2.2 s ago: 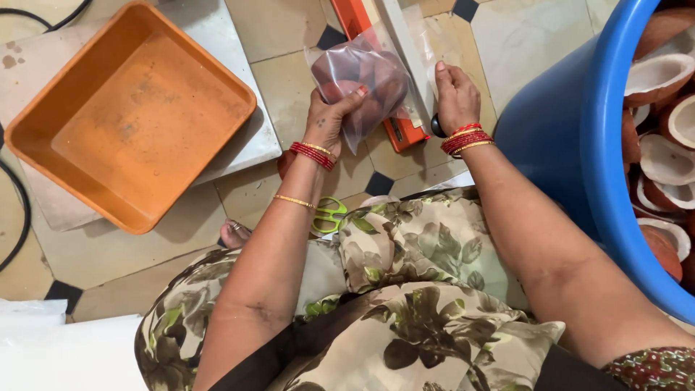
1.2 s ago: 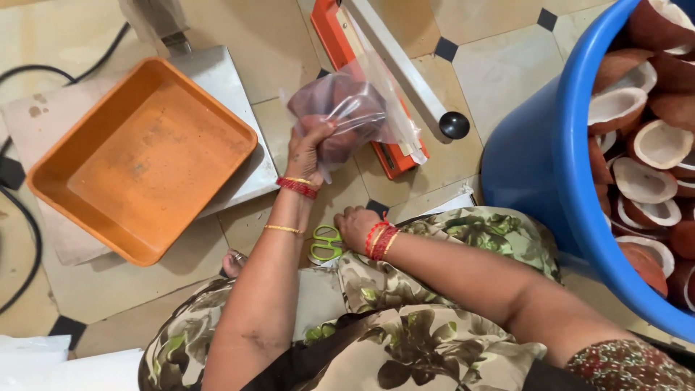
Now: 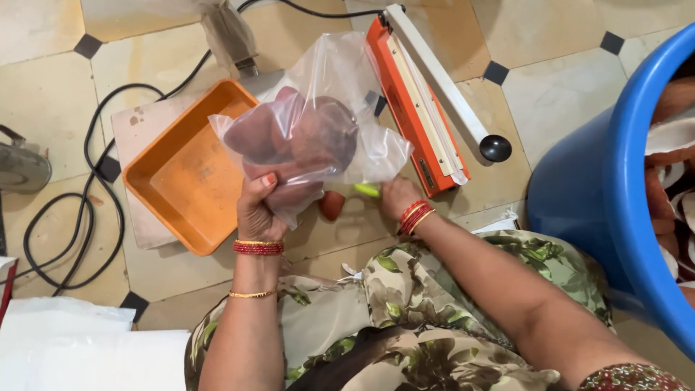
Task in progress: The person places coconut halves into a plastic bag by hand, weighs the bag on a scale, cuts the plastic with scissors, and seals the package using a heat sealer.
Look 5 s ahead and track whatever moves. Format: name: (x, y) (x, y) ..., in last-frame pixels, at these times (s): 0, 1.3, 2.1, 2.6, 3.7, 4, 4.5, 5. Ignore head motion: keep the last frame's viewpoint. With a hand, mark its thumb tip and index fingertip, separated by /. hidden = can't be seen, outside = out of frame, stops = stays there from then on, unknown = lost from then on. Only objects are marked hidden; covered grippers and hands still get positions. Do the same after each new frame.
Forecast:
sealed plastic bag of coconut halves: (302, 141) (374, 175) (393, 191) (403, 200) (404, 226) (404, 237) (425, 270) hidden
green-handled scissors: (371, 191) (499, 164) (606, 133) (529, 158) (476, 151) (464, 176) outside (640, 181)
left hand: (269, 180)/(270, 138) (367, 210)/(350, 163) (388, 233)/(385, 199) (403, 242)/(419, 241) (413, 267)/(417, 271) (413, 267)/(416, 278) (420, 305)/(433, 334) unknown
right hand: (386, 201)/(388, 192) (427, 175)/(421, 162) (483, 152)/(479, 142) (446, 175)/(443, 164) (454, 175)/(464, 165) (452, 196)/(462, 186) (587, 178)/(579, 164) (549, 171)/(541, 168)

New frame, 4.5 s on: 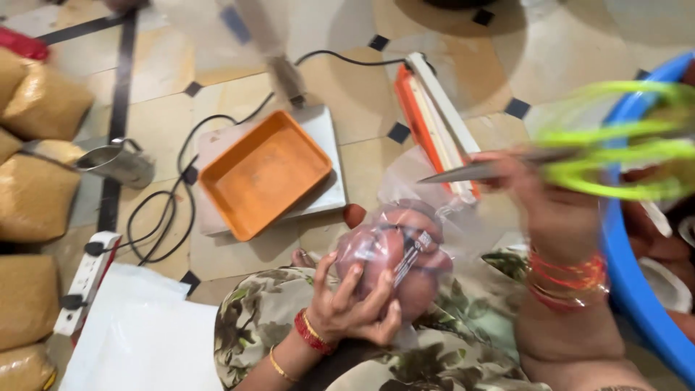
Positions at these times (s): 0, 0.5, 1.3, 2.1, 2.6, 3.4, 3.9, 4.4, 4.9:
green-handled scissors: (554, 155) (530, 167) (415, 192) (426, 189) (421, 178) stops
open clear plastic bag: hidden hidden hidden (158, 321) (302, 286) (320, 275) (365, 259) (384, 272) (399, 278)
right hand: (499, 170)/(496, 161) (486, 172)/(483, 171) (419, 200)/(429, 190) (424, 196)/(431, 182) (345, 257)/(332, 237) (406, 278)/(403, 219) (459, 288)/(449, 279) outside outside

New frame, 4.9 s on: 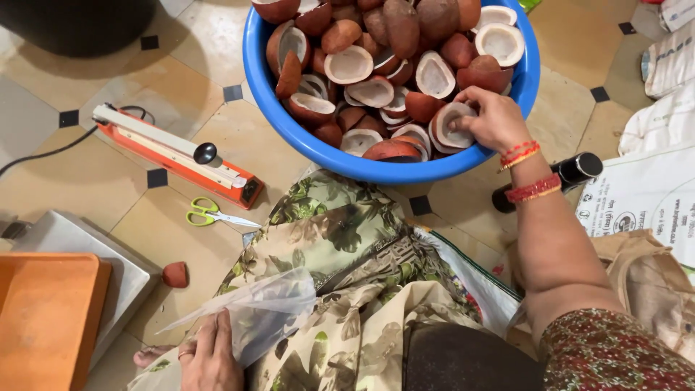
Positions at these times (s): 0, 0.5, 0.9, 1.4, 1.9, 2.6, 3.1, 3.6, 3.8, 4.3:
open clear plastic bag: (252, 312) (256, 308) (255, 307) (241, 305) (239, 309) (243, 309) (245, 282) (220, 293) (228, 279) (244, 285)
stack of coconut halves: (453, 126) (436, 108) (415, 111) (423, 119) (500, 79) (540, 55) (329, 293) (311, 275) (344, 261) (348, 277)
left hand: (218, 345)/(222, 312) (221, 347)/(224, 311) (225, 346)/(227, 311) (218, 345)/(214, 311) (215, 358)/(212, 319) (222, 358)/(213, 318) (233, 330)/(224, 274) (227, 335)/(208, 289) (228, 330)/(197, 282) (236, 338)/(204, 288)
right hand: (451, 126)/(458, 104) (445, 91)/(446, 81) (416, 105)/(427, 91) (425, 120)/(420, 95) (507, 64)/(504, 52) (549, 49)/(527, 38) (353, 275)/(311, 254) (310, 279)/(288, 256) (351, 268)/(333, 237) (368, 283)/(340, 244)

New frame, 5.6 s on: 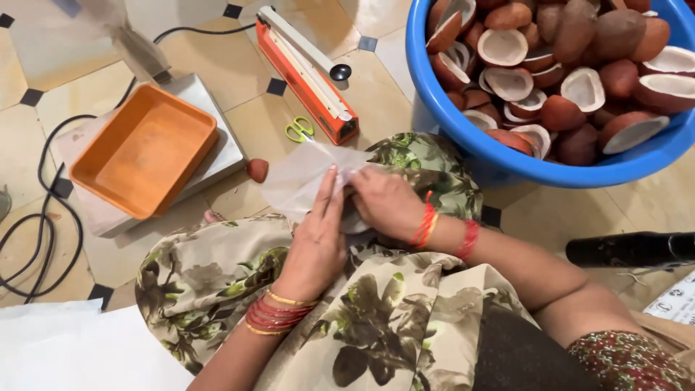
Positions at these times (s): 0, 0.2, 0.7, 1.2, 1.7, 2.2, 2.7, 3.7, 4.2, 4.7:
open clear plastic bag: (315, 182) (307, 186) (303, 196) (303, 205) (306, 211) (295, 221) (292, 218) (281, 178) (198, 141) (190, 152)
stack of coconut halves: hidden hidden hidden (294, 204) (295, 207) (286, 214) (278, 220) (289, 181) (193, 140) (177, 148)
left hand: (332, 230)/(340, 181) (342, 232)/(347, 182) (316, 226)/(304, 171) (297, 230)/(279, 179) (295, 240)/(274, 185) (319, 250)/(315, 189) (332, 260)/(338, 204) (255, 197)/(240, 138) (204, 163)/(168, 123) (244, 203)/(219, 171)
right hand: (354, 199)/(347, 179) (341, 204)/(338, 189) (317, 205)/(300, 201) (376, 218)/(350, 197) (395, 215)/(372, 208) (376, 242)/(355, 233) (312, 241)/(290, 234) (536, 110)/(531, 85) unknown

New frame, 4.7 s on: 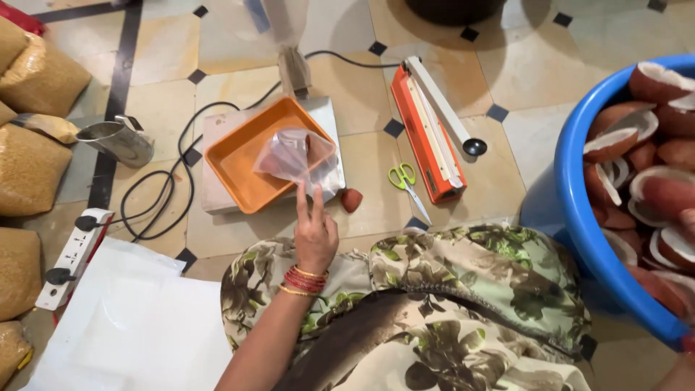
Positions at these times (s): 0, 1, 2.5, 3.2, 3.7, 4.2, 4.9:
open clear plastic bag: (296, 159) (277, 166) (301, 168) (297, 168) (301, 168) (307, 165) (307, 165)
left hand: (325, 216)/(315, 183) (301, 214)/(300, 212) (356, 235)/(354, 226) (324, 224)/(320, 207) (327, 225)/(327, 223) (359, 252)/(359, 237) (358, 246)/(353, 231)
right hand: (664, 222)/(657, 203) (298, 178)/(297, 168) (652, 156)/(675, 138) (317, 166)/(312, 162) (331, 171)/(340, 183) (414, 220)/(408, 216) outside

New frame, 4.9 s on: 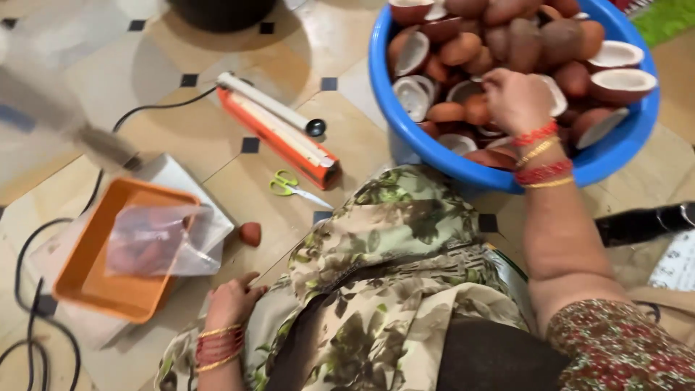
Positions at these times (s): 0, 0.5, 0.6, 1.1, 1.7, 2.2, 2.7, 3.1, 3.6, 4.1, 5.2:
open clear plastic bag: (161, 241) (161, 241) (161, 241) (161, 241) (164, 248) (175, 244) (175, 244) (175, 244) (161, 237) (253, 219) (280, 219)
brown coconut half: hidden (468, 84) (467, 88) (272, 234) (162, 258) (168, 258) (168, 258) (168, 258) (198, 237) (242, 206) hidden
small brown coconut piece: (250, 234) (250, 234) (250, 234) (250, 234) (250, 234) (250, 234) (250, 234) (254, 251) (259, 270) stops
left hand: (266, 287)/(256, 275) (268, 288)/(260, 277) (270, 288)/(262, 277) (258, 281)/(249, 273) (220, 284)/(219, 282) (256, 286)/(256, 286) (266, 298)/(263, 289) (244, 290)/(232, 263) (155, 263)/(153, 262) (199, 207)/(191, 214) (232, 227)/(226, 227)
right hand: (488, 85)/(485, 80) (475, 82)/(472, 71) (477, 86)/(473, 68) (287, 241)/(279, 233) (173, 247)/(171, 252) (263, 245)/(260, 244) (285, 239)/(282, 230) (272, 269)/(256, 250) (305, 215)/(302, 204) (292, 231)/(263, 186) (299, 199)/(306, 187)

